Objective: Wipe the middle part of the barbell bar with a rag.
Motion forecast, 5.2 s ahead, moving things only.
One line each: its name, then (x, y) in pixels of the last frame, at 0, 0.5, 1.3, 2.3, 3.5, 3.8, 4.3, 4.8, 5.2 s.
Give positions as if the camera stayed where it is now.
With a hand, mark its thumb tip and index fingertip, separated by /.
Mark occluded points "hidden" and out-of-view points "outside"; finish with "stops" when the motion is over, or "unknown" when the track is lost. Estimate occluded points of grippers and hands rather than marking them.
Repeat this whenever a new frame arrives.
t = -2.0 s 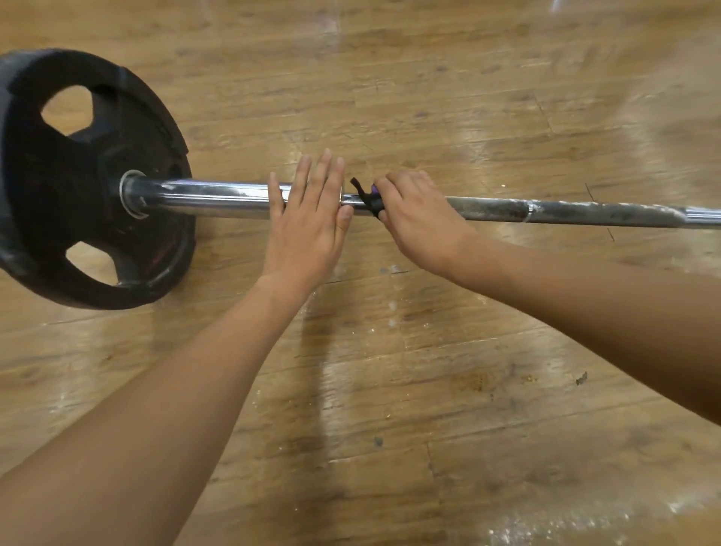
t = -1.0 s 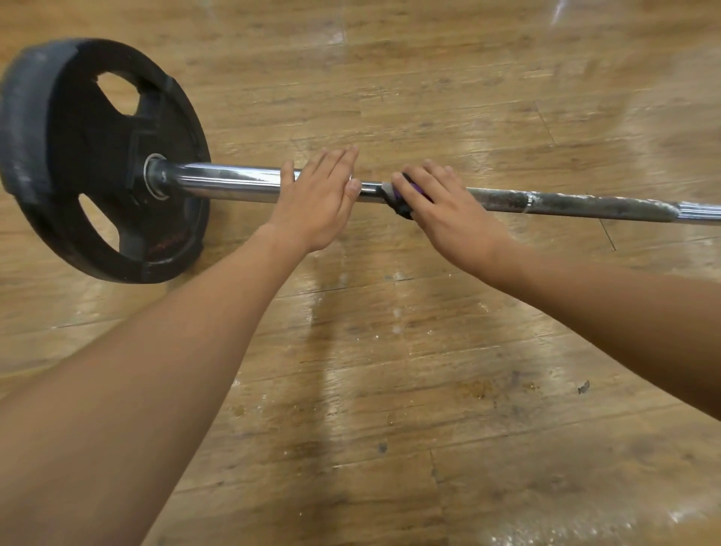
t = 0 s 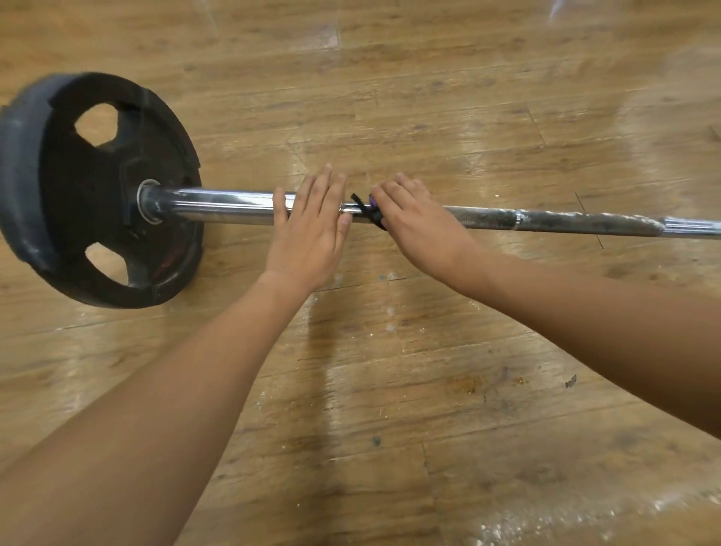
steel barbell with black weight plate: (356, 213) (352, 246) (353, 305) (349, 341) (382, 335) (383, 316) (391, 290) (394, 264) (381, 252)
black and purple rag: (379, 211) (374, 249) (378, 306) (380, 333) (416, 330) (439, 306) (432, 285) (429, 255) (425, 245)
left hand: (344, 214)/(336, 180) (337, 260)/(331, 210) (332, 328)/(325, 283) (332, 351)/(320, 312) (357, 341)/(355, 312) (365, 325)/(356, 292) (388, 296)/(380, 272) (380, 266)/(376, 241) (364, 282)/(357, 239)
right hand: (392, 220)/(382, 191) (386, 256)/(372, 225) (393, 317)/(377, 279) (395, 343)/(383, 316) (432, 340)/(427, 316) (448, 314)/(444, 294) (444, 293)/(435, 270) (435, 258)/(431, 247) (430, 251)/(426, 238)

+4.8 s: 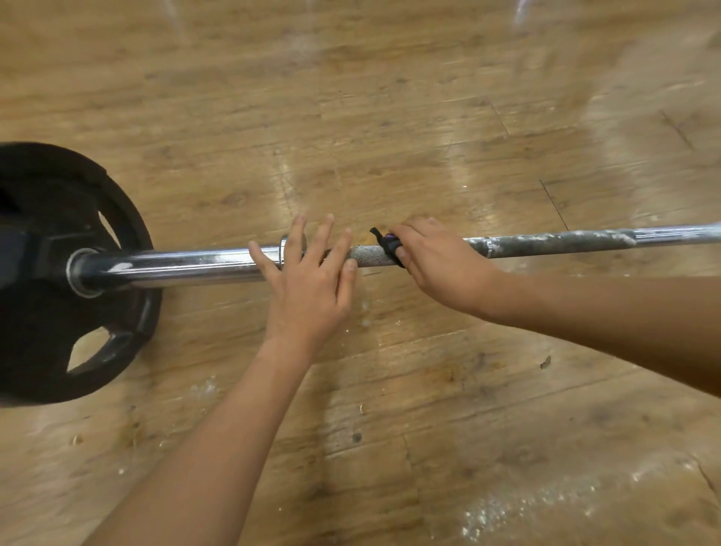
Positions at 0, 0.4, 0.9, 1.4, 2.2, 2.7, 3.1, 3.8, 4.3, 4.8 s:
steel barbell with black weight plate: (360, 256) (348, 245) (343, 234) (347, 214) (348, 188) (346, 195) (348, 215) (346, 259) (343, 289) (344, 328)
black and purple rag: (397, 245) (391, 235) (371, 227) (396, 210) (393, 181) (374, 192) (380, 211) (378, 258) (374, 282) (399, 319)
left hand: (345, 258)/(342, 234) (333, 276)/(323, 233) (328, 261)/(326, 218) (317, 235)/(326, 198) (322, 207)/(330, 167) (323, 219)/(329, 178) (320, 243)/(327, 194) (305, 285)/(320, 231) (332, 318)/(319, 263) (343, 362)/(322, 309)
right hand: (402, 248)/(398, 238) (395, 241)/(392, 229) (377, 236)/(371, 217) (406, 224)/(395, 198) (400, 189)/(393, 167) (386, 203)/(376, 181) (389, 221)/(379, 202) (395, 273)/(375, 247) (376, 298)/(371, 276) (404, 331)/(395, 304)

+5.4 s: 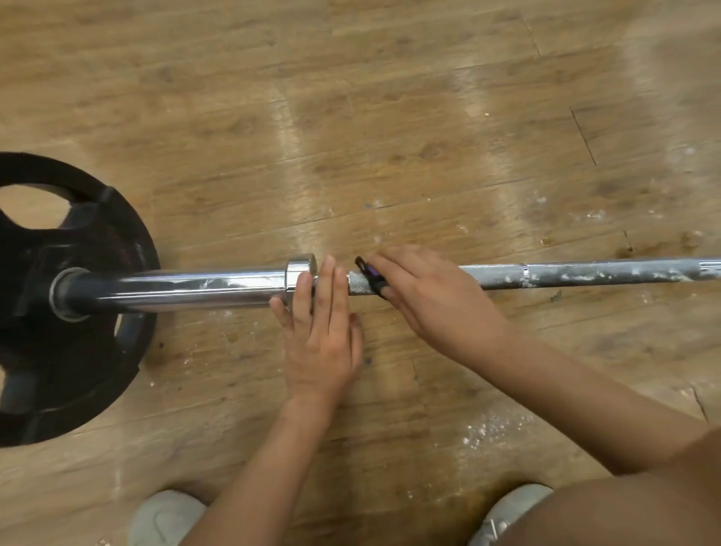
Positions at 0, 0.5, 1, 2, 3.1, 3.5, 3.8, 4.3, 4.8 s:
steel barbell with black weight plate: (358, 283) (358, 276) (380, 236) (394, 177) (397, 128) (396, 124) (393, 136) (390, 180) (404, 224)
black and purple rag: (379, 277) (402, 271) (445, 230) (444, 173) (459, 129) (456, 120) (431, 134) (413, 176) (456, 215)
left hand: (346, 310)/(329, 266) (345, 300)/(328, 255) (373, 249)/(364, 209) (383, 201)/(368, 153) (383, 137)/(369, 103) (383, 131)/(370, 99) (383, 149)/(371, 110) (387, 211)/(370, 158) (397, 245)/(381, 193)
right hand: (384, 284)/(378, 259) (410, 278)/(400, 255) (453, 238)/(447, 214) (450, 180)/(442, 162) (486, 141)/(462, 101) (465, 131)/(460, 107) (440, 146)/(432, 120) (427, 185)/(413, 157) (464, 228)/(462, 192)

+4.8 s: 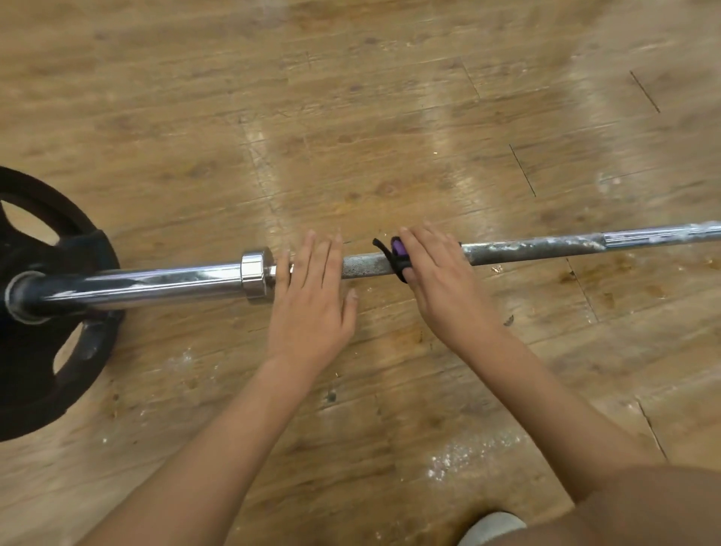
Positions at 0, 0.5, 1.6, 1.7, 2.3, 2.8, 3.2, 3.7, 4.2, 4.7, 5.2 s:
steel barbell with black weight plate: (355, 266) (359, 309) (368, 367) (368, 372) (370, 354) (394, 299) (392, 268) (378, 230) (379, 199) (368, 181) (373, 192)
black and purple rag: (403, 254) (392, 301) (430, 350) (407, 359) (418, 341) (445, 288) (442, 253) (418, 220) (420, 193) (401, 168) (425, 179)
left hand: (349, 286)/(331, 237) (353, 331)/(331, 279) (346, 397)/(347, 355) (346, 402)/(349, 359) (369, 376)/(340, 329) (385, 294)/(378, 278) (377, 266)/(367, 241) (360, 235)/(359, 205) (356, 199)/(354, 178) (355, 179)/(354, 162) (357, 192)/(357, 173)
right hand: (411, 267)/(408, 233) (404, 311)/(395, 283) (437, 361)/(433, 330) (415, 368)/(409, 340) (431, 343)/(423, 319) (458, 293)/(452, 269) (448, 256)/(443, 239) (420, 228)/(416, 205) (436, 202)/(418, 175) (398, 183)/(393, 156) (448, 199)/(404, 165)

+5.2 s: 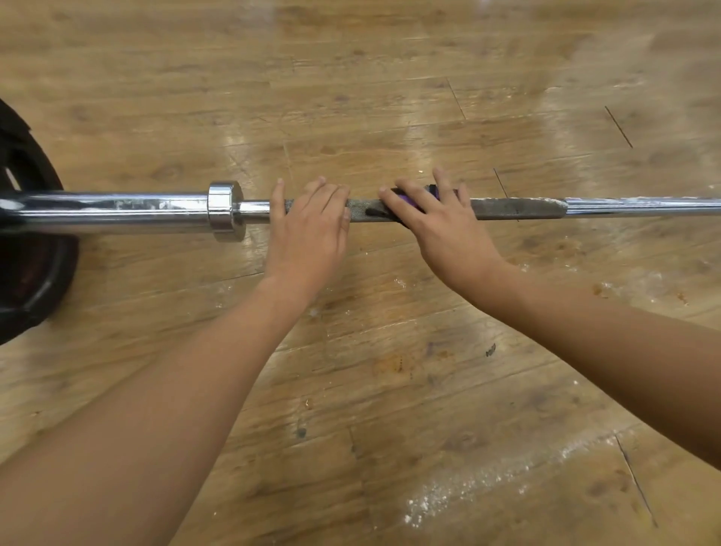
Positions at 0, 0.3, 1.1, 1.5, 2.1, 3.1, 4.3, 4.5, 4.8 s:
steel barbell with black weight plate: (356, 211) (355, 219) (344, 193) (347, 177) (342, 152) (351, 193) (361, 268) (363, 276) (365, 288)
black and purple rag: (411, 200) (413, 211) (388, 191) (404, 174) (378, 150) (401, 185) (408, 265) (408, 273) (413, 288)
left hand: (338, 210)/(340, 189) (340, 218)/(341, 198) (330, 209)/(321, 163) (332, 189)/(321, 151) (327, 162)/(323, 130) (335, 196)/(341, 174) (334, 286)/(342, 253) (336, 295)/(344, 258) (338, 309)/(346, 270)
right hand: (434, 222)/(390, 184) (447, 229)/(407, 191) (419, 198)/(388, 162) (432, 186)/(407, 149) (401, 164)/(385, 132) (404, 205)/(390, 171) (390, 268)/(398, 251) (410, 284)/(407, 249) (389, 286)/(404, 258)

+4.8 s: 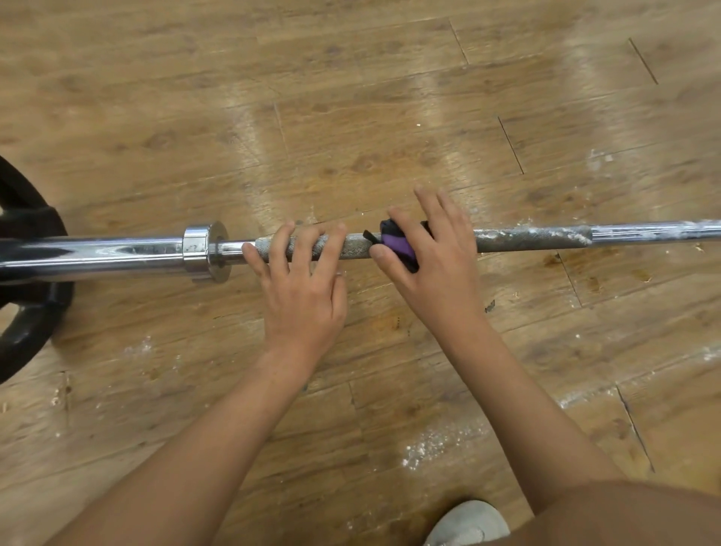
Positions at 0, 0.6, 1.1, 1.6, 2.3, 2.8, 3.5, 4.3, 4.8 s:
steel barbell with black weight plate: (354, 245) (355, 264) (373, 278) (384, 308) (381, 354) (383, 304) (379, 227) (378, 169) (377, 161)
black and purple rag: (402, 243) (384, 256) (413, 272) (440, 303) (444, 337) (424, 294) (411, 215) (416, 154) (411, 152)
left hand: (327, 267)/(334, 228) (327, 291)/(333, 246) (349, 269)/(345, 262) (348, 309)/(348, 288) (357, 358)/(359, 322) (351, 302)/(349, 269) (366, 246)/(351, 203) (365, 180)/(355, 143) (367, 184)/(350, 133)
right hand: (377, 242)/(393, 214) (376, 258)/(391, 235) (409, 273)/(421, 247) (436, 304)/(441, 276) (443, 339)/(445, 309) (424, 292)/(423, 272) (411, 216)/(412, 199) (409, 153)/(411, 143) (408, 154)/(408, 135)

